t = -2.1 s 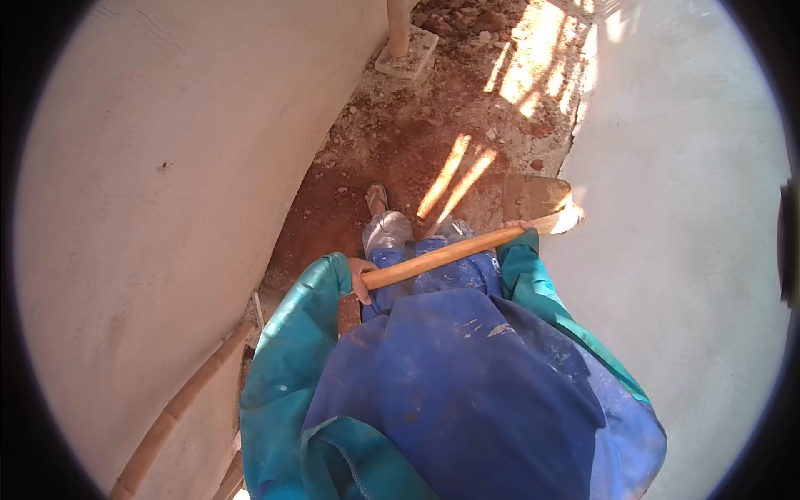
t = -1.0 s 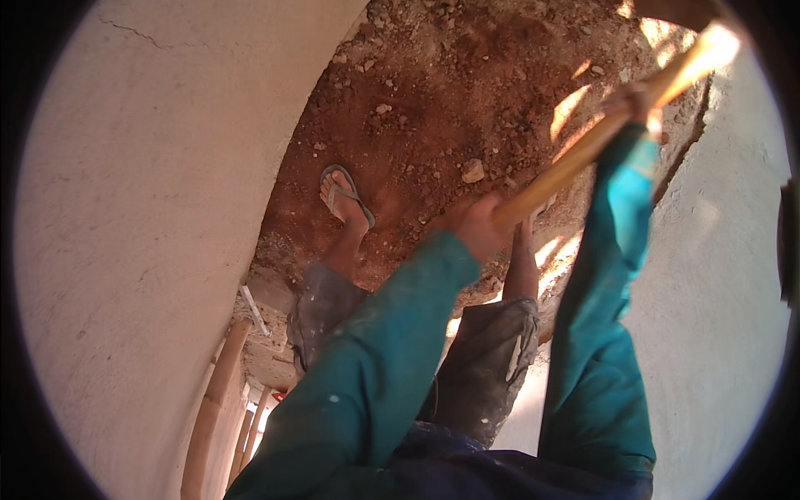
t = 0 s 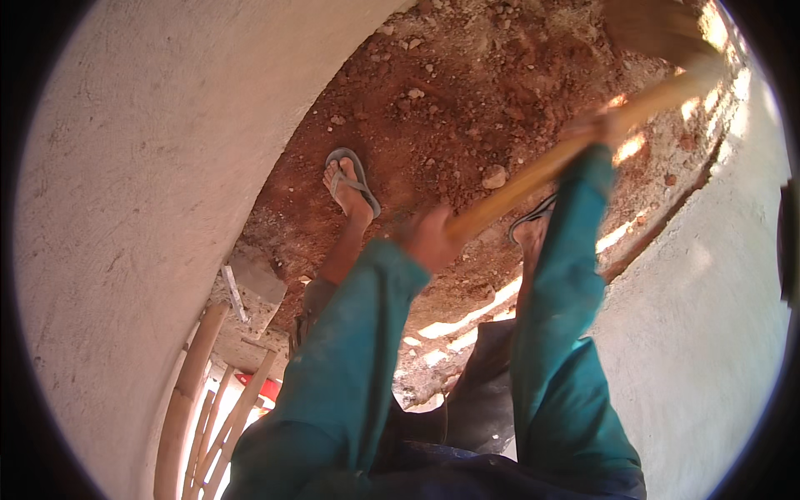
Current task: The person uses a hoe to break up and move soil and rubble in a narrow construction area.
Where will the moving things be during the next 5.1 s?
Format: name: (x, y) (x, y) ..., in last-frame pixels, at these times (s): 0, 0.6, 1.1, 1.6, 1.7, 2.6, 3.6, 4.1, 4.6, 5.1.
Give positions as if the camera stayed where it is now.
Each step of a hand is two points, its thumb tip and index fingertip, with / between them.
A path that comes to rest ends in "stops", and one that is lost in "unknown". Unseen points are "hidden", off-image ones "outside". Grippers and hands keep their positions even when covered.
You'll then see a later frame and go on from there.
wooden-handled hoe: (619, 120) (702, 222) (499, 126) (615, 72) (588, 74) (485, 95) (466, 98) (477, 107) (509, 140) (686, 201)
left hand: (459, 233)/(447, 225) (562, 203)/(553, 197) (414, 310)/(404, 296) (472, 138)/(463, 129) (428, 188)/(418, 175) (354, 159)/(343, 156) (382, 260)/(374, 231) (405, 273)/(397, 256) (446, 337)/(434, 322) (547, 314)/(547, 301)
right hand: (596, 105)/(587, 111) (770, 215)/(768, 208) (461, 155)/(464, 158) (670, 25)/(661, 30) (561, 61)/(557, 63) (450, 102)/(458, 105) (433, 121)/(439, 124) (451, 118)/(455, 120) (486, 167)/(485, 171) (694, 213)/(688, 206)

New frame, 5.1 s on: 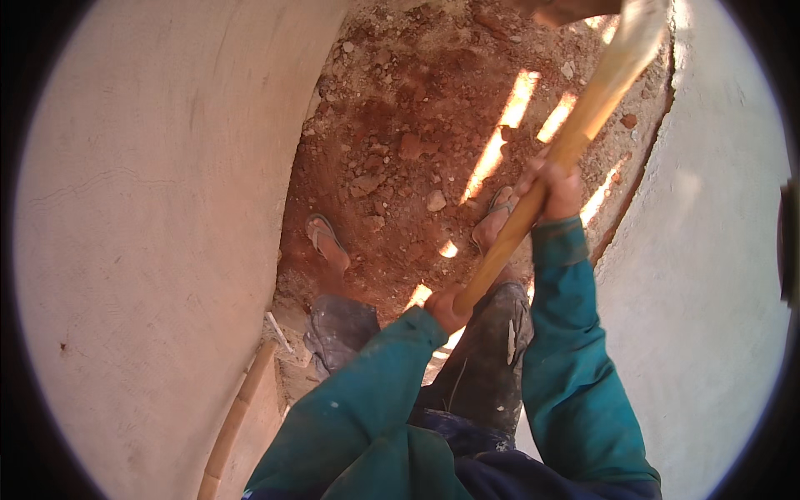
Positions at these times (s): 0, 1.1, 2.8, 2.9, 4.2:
wooden-handled hoe: (569, 147) (477, 104) (401, 96) (399, 91) (385, 144)
left hand: (472, 303)/(468, 292) (420, 204)/(414, 192) (379, 193)/(372, 188) (374, 191)/(368, 186) (358, 289)/(352, 277)
right hand: (541, 161)/(541, 156) (481, 36)/(492, 43) (378, 51)/(384, 55) (378, 51)/(383, 55) (345, 164)/(350, 163)

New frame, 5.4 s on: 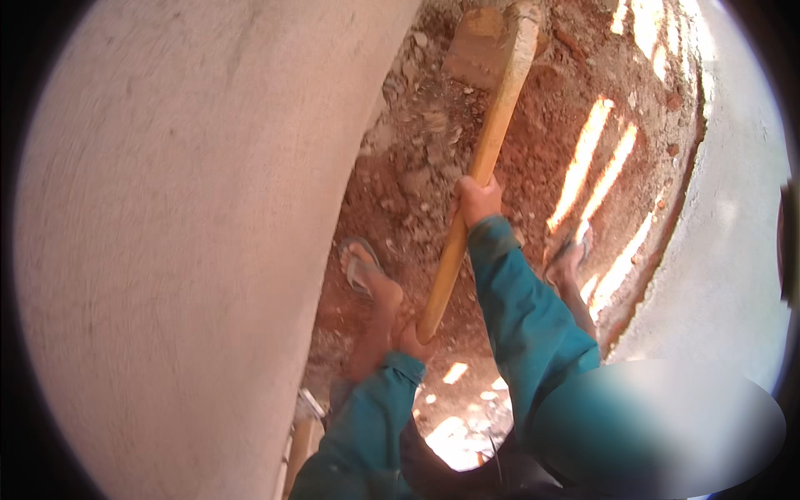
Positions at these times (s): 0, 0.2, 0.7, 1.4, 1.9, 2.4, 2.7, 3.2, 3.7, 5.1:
wooden-handled hoe: (490, 144) (570, 151) (465, 162) (469, 178) (506, 129) (590, 179) (664, 110) (658, 185) (565, 165) (695, 155)
left hand: (438, 336)/(426, 320) (451, 322)/(443, 311) (456, 376)/(444, 366) (450, 381)/(436, 369) (449, 283)/(432, 274) (492, 379)/(483, 375) (565, 202)/(557, 189) (532, 327)/(526, 316) (534, 316)/(517, 306) (625, 257)/(616, 240)
right hand: (461, 186)/(468, 184) (516, 190)/(522, 179) (450, 219)/(456, 215) (447, 217)/(450, 217) (509, 77)/(506, 84) (553, 236)/(551, 234) (673, 60)/(669, 63) (629, 200)/(627, 199) (560, 155)/(558, 160) (705, 106)/(701, 113)

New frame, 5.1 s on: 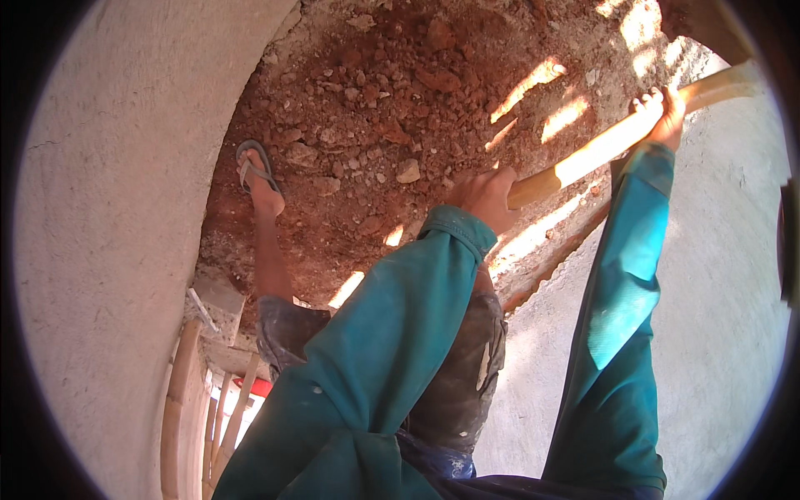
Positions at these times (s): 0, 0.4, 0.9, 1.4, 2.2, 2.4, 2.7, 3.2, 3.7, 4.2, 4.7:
wooden-handled hoe: (631, 129) (469, 217) (625, 185) (474, 237) (407, 222) (511, 215) (596, 196) (472, 246) (650, 235) (409, 260) (653, 425)
left hand: (510, 211)/(504, 189) (350, 355)/(344, 345) (479, 259)/(477, 237) (339, 356)/(337, 346) (327, 374)/(320, 364) (356, 352)/(351, 337) (452, 275)/(448, 251) (359, 382)/(351, 369) (525, 295)/(522, 273) (344, 385)/(338, 377) (511, 389)/(513, 372)
right hand: (664, 88)/(656, 94) (439, 229)/(436, 232) (638, 149)/(631, 156) (440, 245)/(436, 248) (384, 230)/(385, 232) (480, 218)/(472, 220) (616, 151)/(611, 158) (442, 255)/(442, 255) (707, 170)/(701, 169) (397, 275)/(398, 272) unknown

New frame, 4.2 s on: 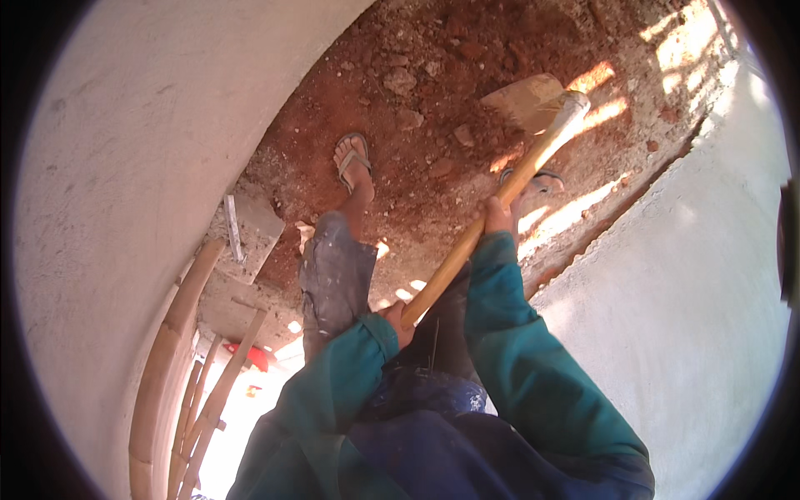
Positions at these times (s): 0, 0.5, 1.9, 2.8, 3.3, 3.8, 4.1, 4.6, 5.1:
wooden-handled hoe: (519, 179) (740, 275) (505, 220) (500, 199) (636, 164) (524, 223) (645, 170) (513, 180) (648, 153)
left hand: (417, 318)/(412, 307) (638, 267)/(644, 243) (414, 349)/(409, 340) (425, 338)/(415, 331) (547, 230)/(540, 209) (439, 355)/(434, 347) (541, 229)/(539, 214) (418, 313)/(412, 303) (566, 213)/(553, 201)

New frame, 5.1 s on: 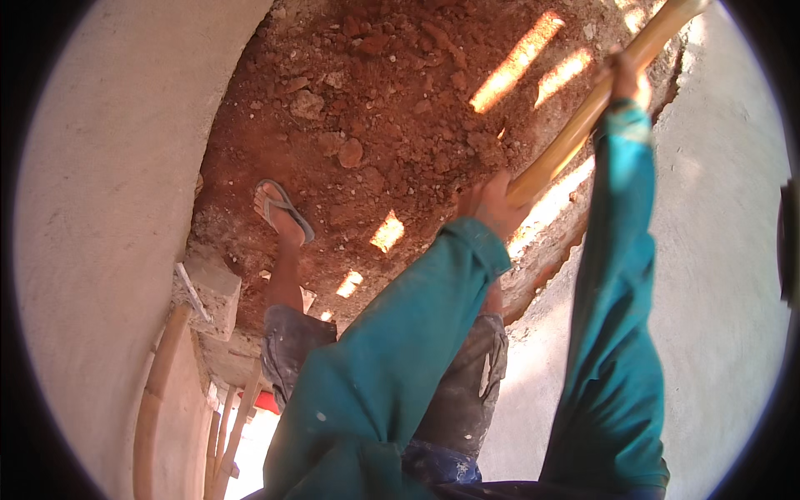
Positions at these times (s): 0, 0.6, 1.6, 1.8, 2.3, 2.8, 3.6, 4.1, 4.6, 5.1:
wooden-handled hoe: (602, 96) (647, 105) (626, 64) (524, 120) (621, 53) (522, 121) (474, 77) (434, 190) (513, 195) (457, 227)
left hand: (511, 209)/(490, 198) (545, 215)/(528, 197) (543, 157)/(524, 139) (460, 253)/(444, 242) (536, 148)/(525, 131) (431, 293)/(421, 281) (442, 238)/(430, 219) (339, 329)/(333, 318) (371, 302)/(370, 278) (328, 323)/(323, 303)
right hand: (589, 61)/(588, 68) (646, 54)/(642, 61) (625, 21)/(623, 31) (507, 111)/(506, 114) (635, 9)/(632, 14) (491, 151)/(496, 145) (468, 79)/(471, 85) (433, 187)/(432, 194) (508, 183)/(504, 189) (460, 201)/(456, 207)

